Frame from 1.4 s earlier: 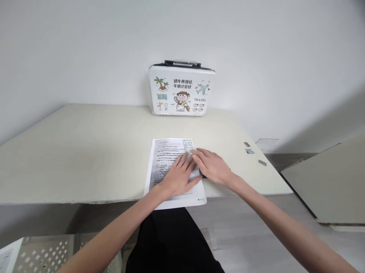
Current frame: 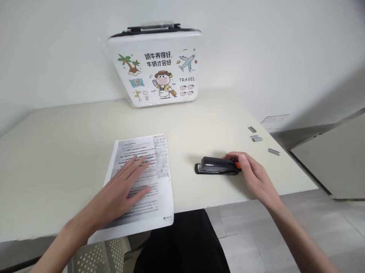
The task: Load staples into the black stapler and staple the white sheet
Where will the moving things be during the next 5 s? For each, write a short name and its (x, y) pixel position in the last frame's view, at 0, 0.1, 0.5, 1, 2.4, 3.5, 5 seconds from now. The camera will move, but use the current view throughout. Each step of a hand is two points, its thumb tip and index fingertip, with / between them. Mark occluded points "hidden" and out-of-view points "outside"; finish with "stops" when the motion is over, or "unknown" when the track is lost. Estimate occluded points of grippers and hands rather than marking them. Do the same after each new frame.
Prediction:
black stapler with orange button: (218, 165) (219, 165) (219, 166) (218, 165) (220, 175) (140, 131) (142, 124)
left hand: (149, 188)/(152, 163) (157, 188)/(163, 164) (187, 168)/(190, 158) (181, 169)/(182, 161) (186, 185)/(188, 160) (138, 183)/(142, 174) (120, 139)/(124, 138)
right hand: (237, 158)/(226, 159) (241, 155)/(230, 157) (238, 154)/(227, 154) (220, 172)/(222, 165) (223, 181)/(215, 174) (140, 136)/(135, 127) (226, 162)/(220, 158)

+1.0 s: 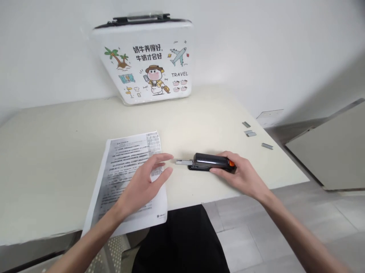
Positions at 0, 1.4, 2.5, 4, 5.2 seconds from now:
black stapler with orange button: (212, 162) (214, 172) (134, 129) (135, 122) (135, 122)
white printed sheet: (130, 179) (130, 179) (134, 186) (130, 182) (130, 182)
left hand: (173, 167)/(174, 159) (177, 184)/(180, 158) (130, 183)/(134, 174) (110, 139)/(115, 137) (115, 141)/(114, 139)
right hand: (213, 169)/(215, 162) (215, 178)/(205, 172) (131, 134)/(126, 126) (220, 159)/(214, 155) (216, 156)/(214, 157)

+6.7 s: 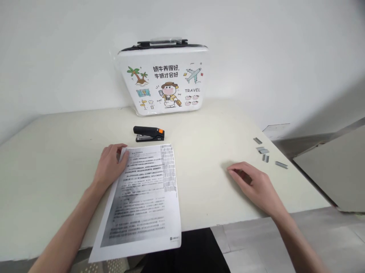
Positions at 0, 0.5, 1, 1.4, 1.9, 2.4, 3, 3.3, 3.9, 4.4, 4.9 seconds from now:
bunch of silver staple strips: (265, 152) (265, 152) (265, 152) (265, 152) (265, 152) (265, 152) (265, 152) (265, 152) (261, 152) (250, 143) (234, 138)
left hand: (128, 151)/(127, 147) (129, 151)/(127, 147) (129, 150)/(128, 146) (130, 150)/(128, 146) (130, 151)/(129, 147) (125, 155)/(123, 147) (101, 189)/(105, 176) (99, 192)/(104, 180) (100, 194)/(105, 181) (100, 195)/(105, 182) (106, 190)/(110, 181)
right hand: (231, 172)/(228, 173) (232, 171)/(229, 173) (232, 170)/(229, 172) (233, 171)/(229, 172) (232, 171)/(228, 172) (237, 175)/(233, 174) (270, 168)/(267, 161) (263, 171)/(259, 165) (258, 161)/(267, 154) (245, 145)/(254, 138) (228, 137)/(227, 134)

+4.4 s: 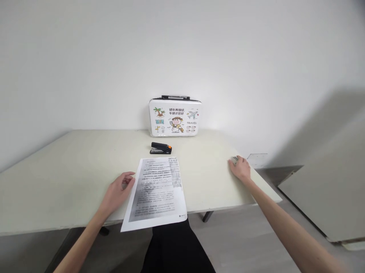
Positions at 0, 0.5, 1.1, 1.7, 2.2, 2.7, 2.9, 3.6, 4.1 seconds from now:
bunch of silver staple strips: (234, 159) (223, 155) (179, 148) (181, 149) (180, 151) (183, 152) (181, 152) (180, 150) (179, 148)
left hand: (136, 179)/(135, 175) (138, 177)/(137, 175) (143, 177)/(140, 175) (147, 180)/(142, 172) (145, 182)/(142, 173) (143, 181)/(142, 174) (142, 181)/(142, 175) (143, 180)/(143, 174) (140, 180)/(142, 176)
right hand: (231, 160)/(237, 156) (219, 155)/(218, 152) (176, 150)/(175, 148) (178, 150)/(175, 149) (179, 151)/(175, 150) (179, 154)/(179, 147) (179, 153)/(177, 147) (176, 140)/(174, 143) (185, 140)/(180, 144)

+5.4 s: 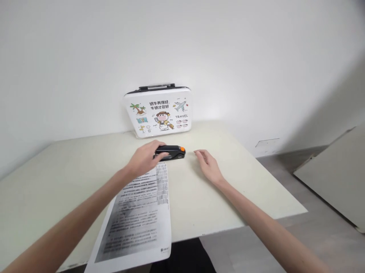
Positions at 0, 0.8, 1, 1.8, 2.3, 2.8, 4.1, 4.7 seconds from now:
black stapler with orange button: (170, 152) (193, 170) stops
left hand: (166, 152)/(165, 147) (181, 175)/(183, 165) (180, 176)/(180, 174) (177, 174)/(176, 174) (171, 155)/(168, 155) (173, 155)/(171, 156) (171, 172)/(175, 171) (175, 174)/(177, 172)
right hand: (198, 151)/(195, 153) (200, 152)/(199, 153) (199, 152)/(197, 154) (197, 153)/(196, 156) (199, 152)/(196, 156) (198, 153)/(195, 157) (194, 157)/(193, 163) (195, 156)/(193, 162)

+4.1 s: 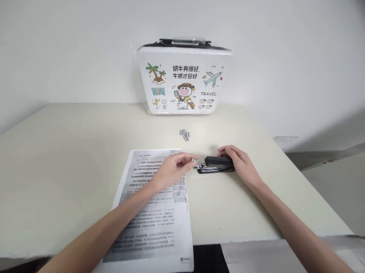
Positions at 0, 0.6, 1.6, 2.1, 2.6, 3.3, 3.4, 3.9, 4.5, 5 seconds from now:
left hand: (196, 162)/(199, 162) (200, 165)/(201, 162) (199, 167)/(201, 165) (198, 168)/(200, 165) (198, 168)/(200, 165) (196, 170)/(196, 166) (194, 169)/(194, 167) (192, 168)/(190, 167) (194, 171)/(189, 167) (195, 174)/(191, 170)

